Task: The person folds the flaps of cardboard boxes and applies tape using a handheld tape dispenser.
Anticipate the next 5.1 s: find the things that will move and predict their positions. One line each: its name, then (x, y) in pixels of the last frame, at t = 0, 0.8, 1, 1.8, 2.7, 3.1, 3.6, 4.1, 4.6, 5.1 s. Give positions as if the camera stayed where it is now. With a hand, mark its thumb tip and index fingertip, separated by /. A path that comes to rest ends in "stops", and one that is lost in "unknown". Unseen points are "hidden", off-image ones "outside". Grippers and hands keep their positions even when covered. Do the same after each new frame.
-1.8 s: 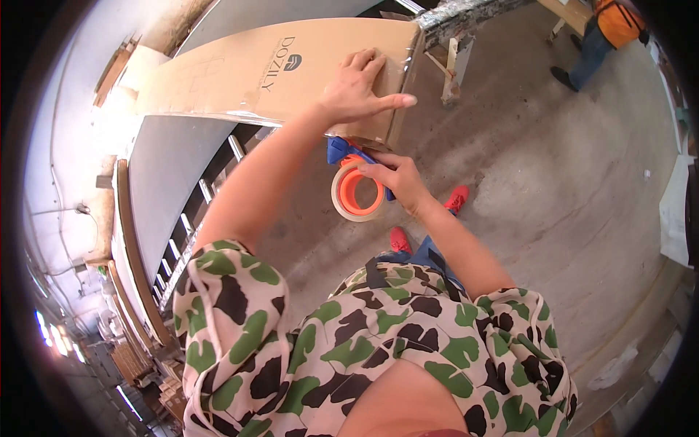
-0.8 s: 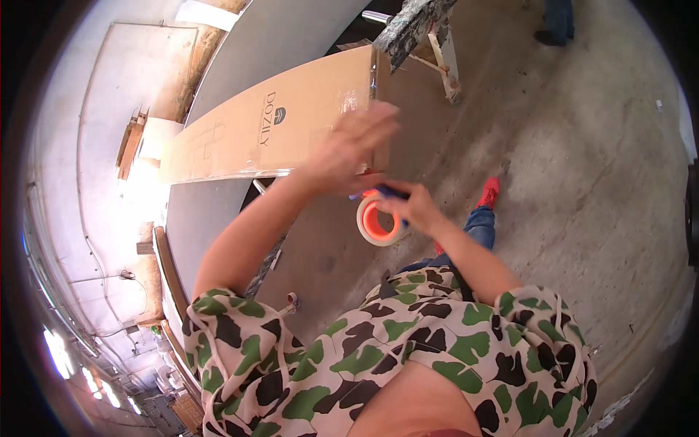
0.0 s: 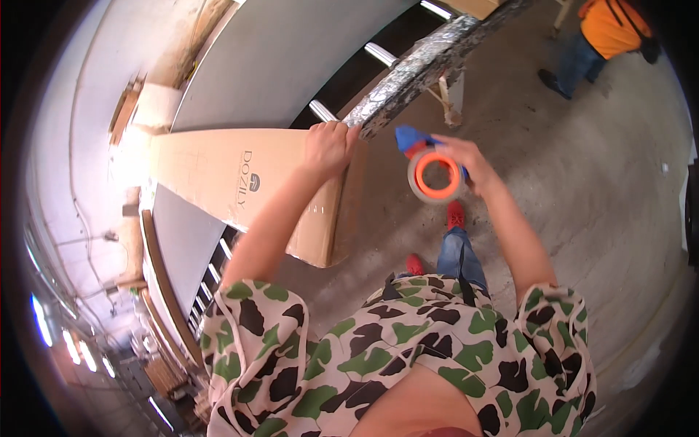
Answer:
orange and blue tape dispenser: (431, 167) (368, 249) (398, 206) (238, 226) (155, 190) stops
long DOZILY cardboard box: (240, 180) (231, 192) (234, 214) (202, 205) (187, 186) (190, 184) (200, 188) (230, 227) (239, 223) (225, 209)
left hand: (356, 132)/(346, 128) (354, 185)/(339, 187) (320, 170)/(297, 195) (254, 291)/(260, 286) (180, 212)/(182, 209) (166, 211)/(171, 217) (168, 227)/(170, 222) (199, 317)/(203, 315) (239, 347)/(243, 343) (208, 308)/(204, 303)
right hand: (441, 147)/(429, 139) (386, 260)/(367, 237) (409, 211)/(398, 189) (248, 204)/(260, 196) (241, 251)/(220, 225) (258, 230)/(237, 198) (276, 202)/(256, 161) (262, 215)/(230, 193) (207, 160)/(196, 148) (196, 261)/(187, 253)

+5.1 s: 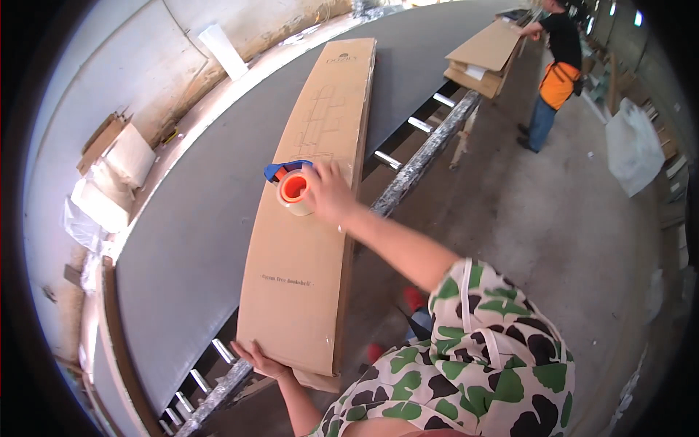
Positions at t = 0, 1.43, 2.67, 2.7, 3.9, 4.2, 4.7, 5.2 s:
orange and blue tape dispenser: (292, 186) (292, 186) (292, 186) (292, 186) (400, 253) (352, 312) (376, 329) (434, 270)
long DOZILY cardboard box: (311, 186) (351, 237) (296, 219) (295, 219) (278, 233) (274, 246) (282, 252) (267, 231)
left hand: (250, 344)/(233, 342) (397, 327)/(380, 292) (379, 297)/(366, 255) (379, 298)/(365, 257) (364, 315)/(339, 274) (361, 313)/(325, 274) (353, 323)/(359, 287) (279, 316)/(270, 313)
right hand: (306, 204)/(302, 183) (428, 283)/(410, 280) (374, 228)/(365, 207) (361, 212)/(353, 186) (417, 249)/(405, 236) (361, 299)/(362, 267) (381, 340)/(386, 319) (439, 253)/(428, 256)

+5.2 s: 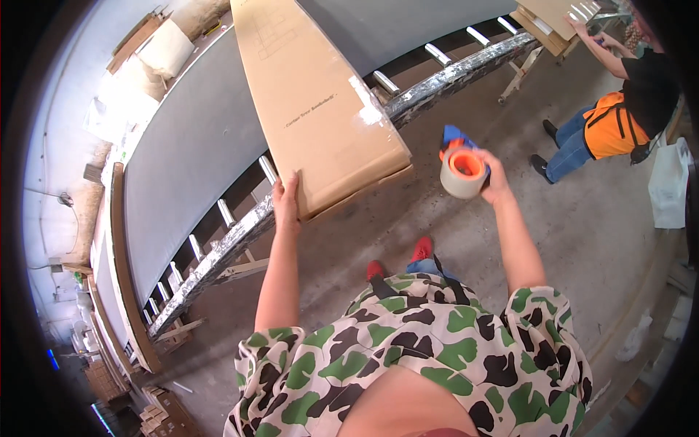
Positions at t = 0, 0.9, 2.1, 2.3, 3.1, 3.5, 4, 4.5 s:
orange and blue tape dispenser: (462, 164) (464, 162) (361, 217) (375, 230) (443, 125) (429, 220) (455, 217) (558, 314)
long DOZILY cardboard box: (300, 93) (354, 63) (358, 74) (364, 65) (375, 52) (377, 56) (359, 47) (357, 22)
left hand: (289, 176)/(282, 175) (408, 131)/(400, 103) (398, 216)/(410, 198) (389, 200)/(404, 180) (442, 119)/(438, 96) (428, 132)/(424, 108) (424, 156)/(420, 133) (496, 124)/(485, 105)
right hand: (472, 151)/(459, 151) (484, 162)/(480, 154) (382, 213)/(384, 199) (394, 233)/(395, 221) (487, 96)/(473, 102) (473, 197)/(453, 174) (483, 208)/(477, 197) (563, 305)/(565, 305)

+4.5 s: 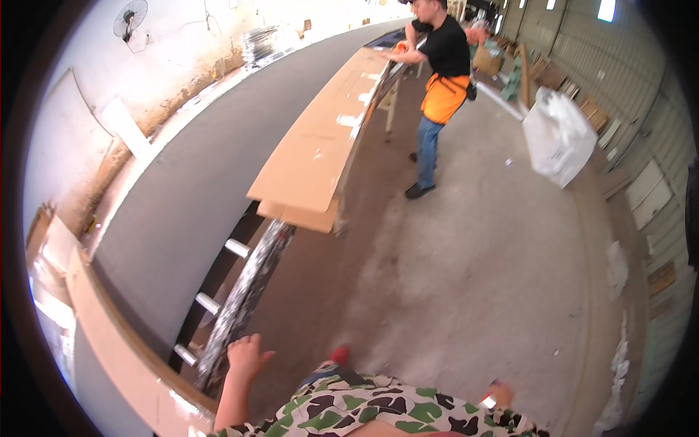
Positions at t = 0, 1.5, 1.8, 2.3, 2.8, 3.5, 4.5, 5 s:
orange and blue tape dispenser: (490, 398) hidden hidden (507, 120) (521, 121) (548, 110) (543, 102) (525, 93)
white foam sheet: hidden hidden hidden hidden hidden hidden (555, 118) (557, 99)
left hand: (278, 357)/(262, 341) (516, 168)/(512, 166) (483, 147)/(475, 148) (445, 138)/(438, 140) (470, 98)/(465, 100) (510, 88)/(507, 88) (553, 110)/(560, 111) (554, 91)/(558, 93)
right hand: (489, 392)/(493, 387) (527, 201)/(525, 204) (524, 184)/(522, 186) (510, 116)/(507, 123) (523, 121)/(519, 122) (549, 110)/(546, 109) (541, 99)/(542, 103) (525, 91)/(527, 95)

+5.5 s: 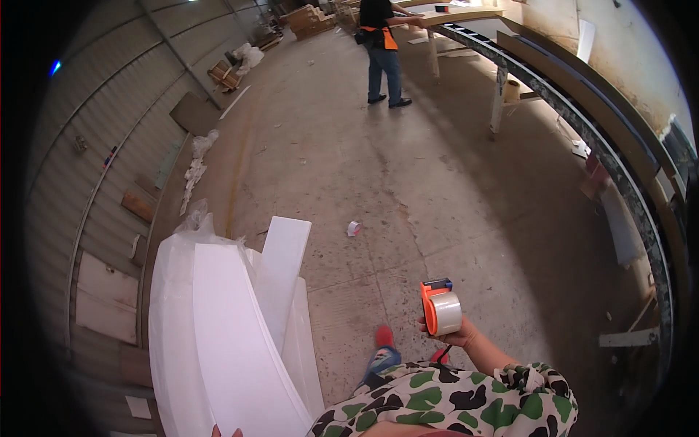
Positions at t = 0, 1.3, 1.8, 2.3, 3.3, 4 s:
orange and blue tape dispenser: (440, 308) (460, 171) (477, 150) (550, 162) (576, 112) (576, 121)
white foam sheet: (240, 355) (353, 253) (418, 143) (503, 126) (568, 108) (545, 87)
left hand: (239, 431)/(216, 423) (406, 325)/(366, 330) (443, 188)/(417, 179) (454, 93)/(456, 93) (554, 65)/(555, 66) (550, 66)/(552, 66)
right hand: (441, 307)/(425, 309) (459, 173)/(450, 180) (469, 139)/(460, 144) (556, 151)/(546, 150) (576, 110)/(573, 109) (589, 123)/(587, 120)

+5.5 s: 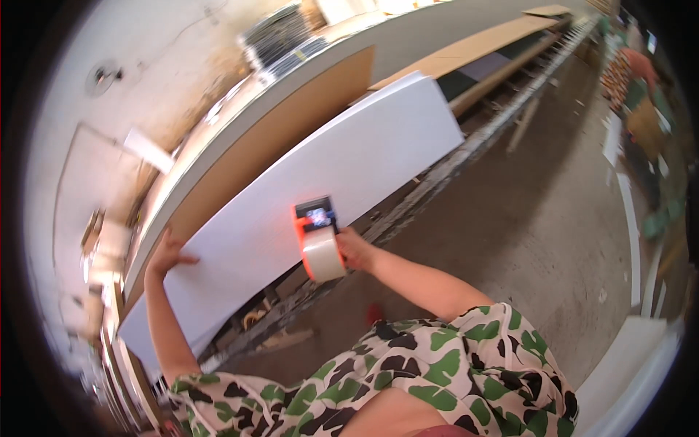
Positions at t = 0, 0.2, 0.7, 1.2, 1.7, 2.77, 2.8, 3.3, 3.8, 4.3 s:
orange and blue tape dispenser: (320, 240) (315, 250) (308, 235) (388, 247) (561, 262) (566, 110) (562, 106) (520, 58) (588, 101) (593, 88)
long open cardboard box: (257, 147) (246, 152) (293, 182) (293, 182) (293, 182) (293, 182) (293, 182) hidden hidden hidden
white foam sheet: (284, 213) (274, 214) (239, 188) (239, 138) (504, 214) (507, 57) (504, 52) (490, 35) (562, 50) (588, 63)
white foam sheet: hidden hidden hidden hidden (589, 203) (550, 84) (545, 80) (512, 40) (528, 39) (541, 39)
white foam sheet: hidden hidden (280, 195) (360, 172) (360, 172) (360, 172) (360, 172) hidden hidden hidden
left hand: (194, 262)/(184, 238) (187, 261)/(179, 237) (151, 260)/(154, 243) (152, 253)/(149, 223) (479, 210)/(471, 193) (486, 50)/(481, 47) (484, 43)/(479, 39) (482, 24)/(473, 22) (552, 42)/(547, 40) (582, 50)/(580, 52)
right hand: (316, 236)/(310, 239) (315, 243)/(307, 243) (304, 229)/(298, 231) (383, 228)/(356, 225) (572, 258)/(562, 240) (565, 109)/(557, 104) (562, 104)/(554, 99) (525, 60)/(519, 59) (586, 95)/(578, 90) (597, 89)/(591, 83)

